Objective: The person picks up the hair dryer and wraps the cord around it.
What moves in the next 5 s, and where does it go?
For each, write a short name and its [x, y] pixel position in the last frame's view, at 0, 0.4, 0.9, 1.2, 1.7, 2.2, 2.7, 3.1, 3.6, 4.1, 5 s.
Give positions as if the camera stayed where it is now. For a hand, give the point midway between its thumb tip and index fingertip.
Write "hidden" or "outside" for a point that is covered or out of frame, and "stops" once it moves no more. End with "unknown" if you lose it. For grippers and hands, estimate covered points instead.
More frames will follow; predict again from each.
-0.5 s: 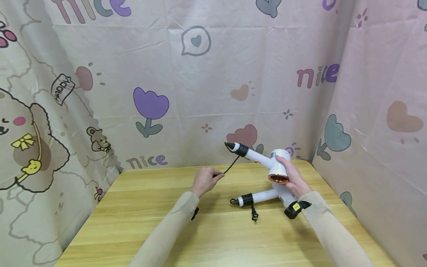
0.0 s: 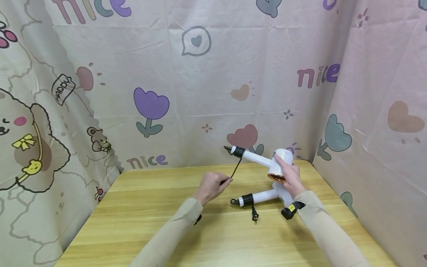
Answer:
white hair dryer with black cord: [270, 162] [269, 163] [260, 169] [257, 171] [256, 174] [253, 172] [252, 172] [252, 172] [243, 179] [226, 185] [202, 188]
left hand: [228, 182] [229, 180] [223, 161] [220, 159] [220, 159] [221, 162] [225, 168] [226, 172] [221, 192] [204, 198] [181, 204]
right hand: [277, 160] [277, 158] [265, 160] [262, 163] [260, 164] [257, 163] [257, 162] [255, 162] [246, 170] [226, 177] [205, 180]

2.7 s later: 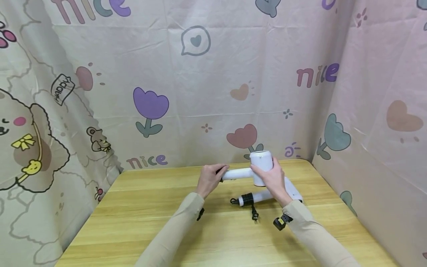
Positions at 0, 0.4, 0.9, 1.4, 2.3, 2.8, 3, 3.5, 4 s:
white hair dryer with black cord: [252, 171] [251, 172] [243, 178] [225, 185] [201, 188] stops
left hand: [225, 168] [226, 171] [221, 191] [204, 198] [181, 204] [179, 203] [181, 202] [182, 197] [182, 197]
right hand: [256, 161] [255, 162] [245, 169] [226, 176] [205, 180] [202, 178] [203, 176] [201, 177] [209, 175]

